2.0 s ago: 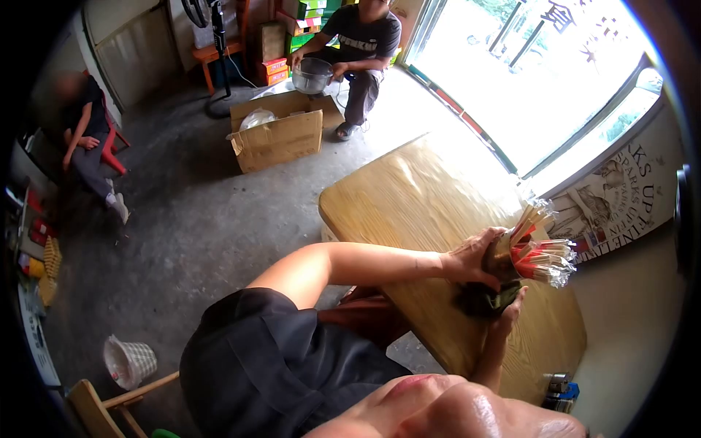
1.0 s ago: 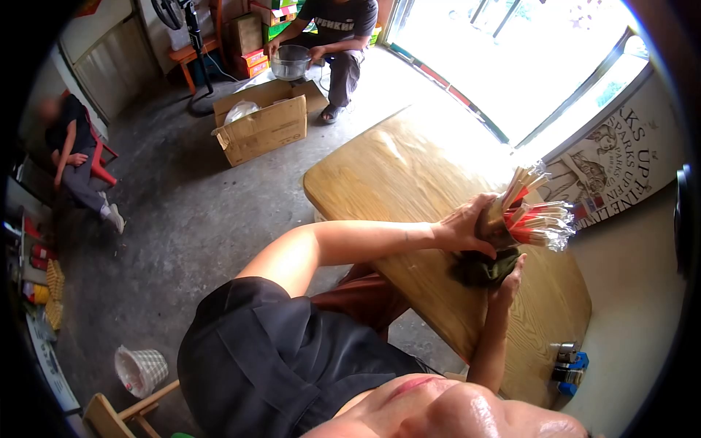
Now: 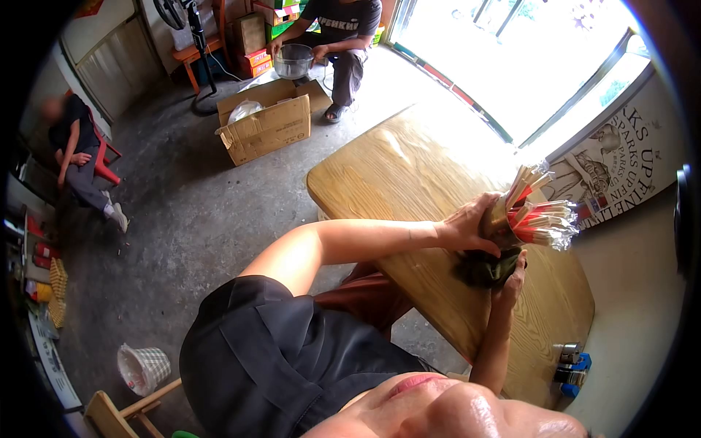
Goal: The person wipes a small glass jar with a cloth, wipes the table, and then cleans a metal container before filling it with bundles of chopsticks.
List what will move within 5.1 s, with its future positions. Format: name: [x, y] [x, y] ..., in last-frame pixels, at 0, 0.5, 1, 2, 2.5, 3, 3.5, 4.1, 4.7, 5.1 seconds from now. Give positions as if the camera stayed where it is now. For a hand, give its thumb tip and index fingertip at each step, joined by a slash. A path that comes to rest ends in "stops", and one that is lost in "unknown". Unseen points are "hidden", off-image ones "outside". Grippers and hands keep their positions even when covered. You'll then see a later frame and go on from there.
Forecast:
metal holder with chopsticks: [497, 224] [497, 224] [497, 225] [497, 225] [487, 224] [487, 224] [487, 225] [496, 231] [480, 231] [480, 231]
olive green cloth: [486, 268] [487, 268] [487, 268] [486, 267] [488, 260] [484, 253] [510, 257] [518, 251] [519, 256] [512, 259]
left hand: [495, 252]/[498, 191] [495, 251]/[498, 191] [495, 252]/[498, 190] [494, 252]/[501, 190] [127, 120]/[131, 112] [453, 148]/[452, 122] [524, 191]/[524, 190] [517, 211]/[507, 197] [516, 221]/[516, 198] [526, 210]/[515, 210]
right hand: [524, 255]/[516, 244] [520, 249]/[511, 244] [519, 249]/[512, 242] [519, 250]/[512, 242] [513, 248]/[505, 239] [514, 241]/[511, 233] [504, 255]/[507, 244] [510, 241]/[499, 239] [515, 247]/[502, 245] [485, 254]/[485, 251]

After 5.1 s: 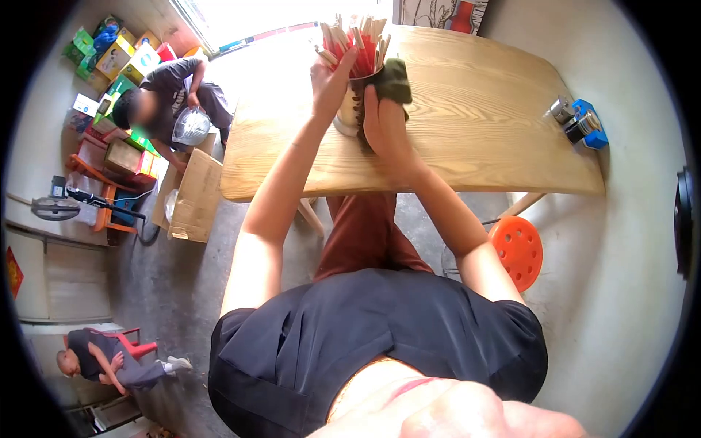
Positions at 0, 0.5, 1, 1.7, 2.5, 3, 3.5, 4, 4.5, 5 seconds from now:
metal holder with chopsticks: [355, 99] [353, 102] [350, 97] [330, 102] [324, 89] [328, 90] [324, 86] [326, 90] [334, 98] [316, 105]
olive green cloth: [392, 88] [391, 74] [387, 94] [374, 122] [352, 111] [353, 121] [355, 83] [360, 126] [358, 115] [359, 128]
left hand: [359, 50]/[358, 58] [347, 50]/[348, 58] [335, 51]/[341, 62] [309, 53]/[316, 47] [303, 47]/[305, 57] [303, 48]/[303, 56] [305, 49]/[310, 50] [289, 47]/[300, 50] [295, 52]/[319, 61] [249, 84]/[263, 75]
right hand: [364, 107]/[369, 106] [356, 89]/[362, 77] [364, 90]/[356, 96] [378, 119]/[369, 107] [328, 123]/[330, 117] [321, 125]/[328, 104] [334, 92]/[334, 82] [351, 86]/[348, 78] [366, 52]/[350, 60] [366, 88]/[365, 100]

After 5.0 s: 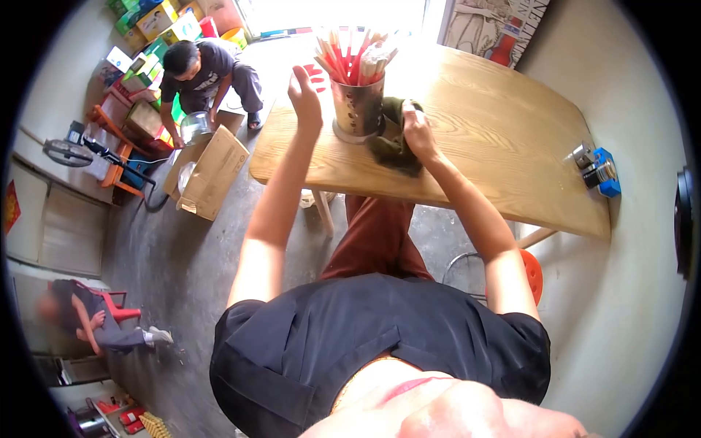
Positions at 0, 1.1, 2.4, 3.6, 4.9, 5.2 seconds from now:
metal holder with chopsticks: [358, 106] [367, 100] [381, 99] [412, 94] [408, 96] [403, 91]
olive green cloth: [395, 137] [387, 136] [405, 137] [421, 141] stops
left hand: [303, 69]/[314, 65] [364, 89]/[342, 59] [386, 122]/[348, 91] [417, 120]/[395, 81] [383, 95]/[370, 84] [403, 111]/[376, 82]
right hand: [410, 100]/[405, 112] [381, 85]/[373, 92] [405, 102]/[400, 98] [447, 80]/[429, 80] [436, 86]/[434, 86] [434, 86]/[428, 95]

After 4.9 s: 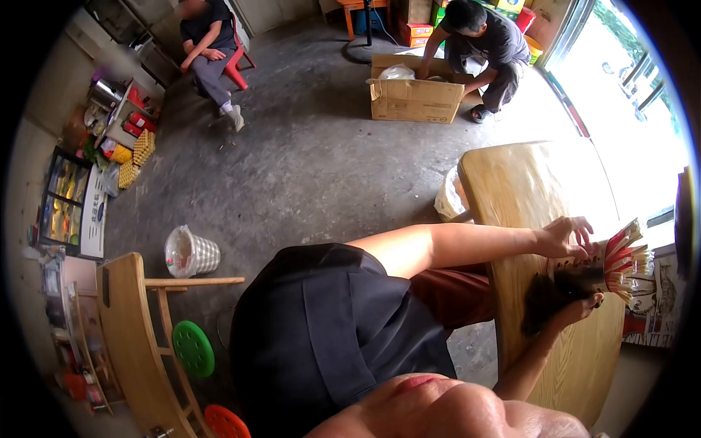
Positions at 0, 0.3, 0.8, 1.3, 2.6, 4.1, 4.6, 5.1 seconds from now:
metal holder with chopsticks: [580, 268] [587, 267] [585, 270] [580, 263] [583, 271] [581, 242] [585, 244] [585, 246]
olive green cloth: [548, 298] [548, 296] [542, 300] [532, 300] [582, 305] [582, 360] [557, 331] [617, 383]
left hand: [584, 257]/[587, 238] [577, 283]/[591, 243] [568, 298]/[593, 245] [575, 285]/[593, 235] [573, 278]/[591, 233] [580, 263]/[579, 223] [579, 260]/[584, 215] [581, 259]/[585, 220]
right hand: [598, 293]/[596, 287] [598, 292]/[587, 287] [600, 298]/[593, 287] [582, 280]/[581, 268] [604, 294]/[597, 275] [576, 350]/[582, 355] [546, 317]/[561, 302] unknown

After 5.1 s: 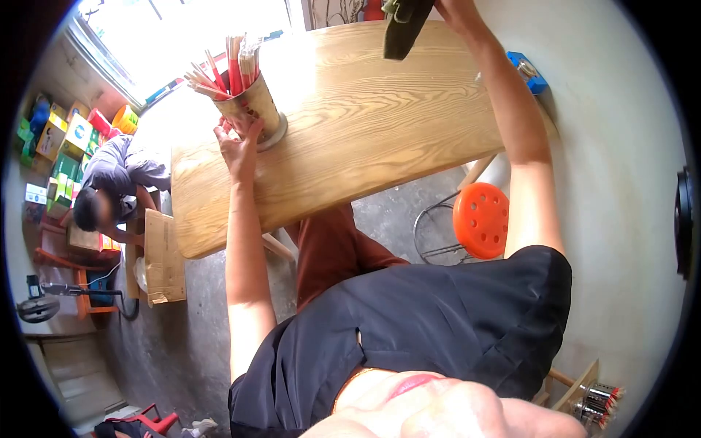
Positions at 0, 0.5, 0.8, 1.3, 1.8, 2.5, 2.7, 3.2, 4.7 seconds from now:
metal holder with chopsticks: [251, 109] [254, 110] [252, 110] [251, 112] [242, 116] [248, 121] [247, 120] [243, 121] [259, 137]
olive green cloth: [405, 24] [384, 113] [385, 92] [334, 120] [280, 121] [293, 124] [297, 130] [289, 107] [292, 140]
left hand: [261, 116]/[228, 111] [261, 117]/[228, 110] [260, 118]/[229, 113] [262, 110]/[219, 106] [249, 106]/[215, 109] [254, 117]/[225, 106] [241, 117]/[213, 113] [258, 113]/[206, 111] [195, 129]/[215, 123]
right hand: outside [397, 77]/[402, 68] [367, 82]/[381, 60] [330, 100]/[329, 97] [269, 83]/[264, 89] [266, 82]/[260, 95] [287, 91]/[282, 97] [289, 61]/[269, 79] [275, 94]/[272, 102]

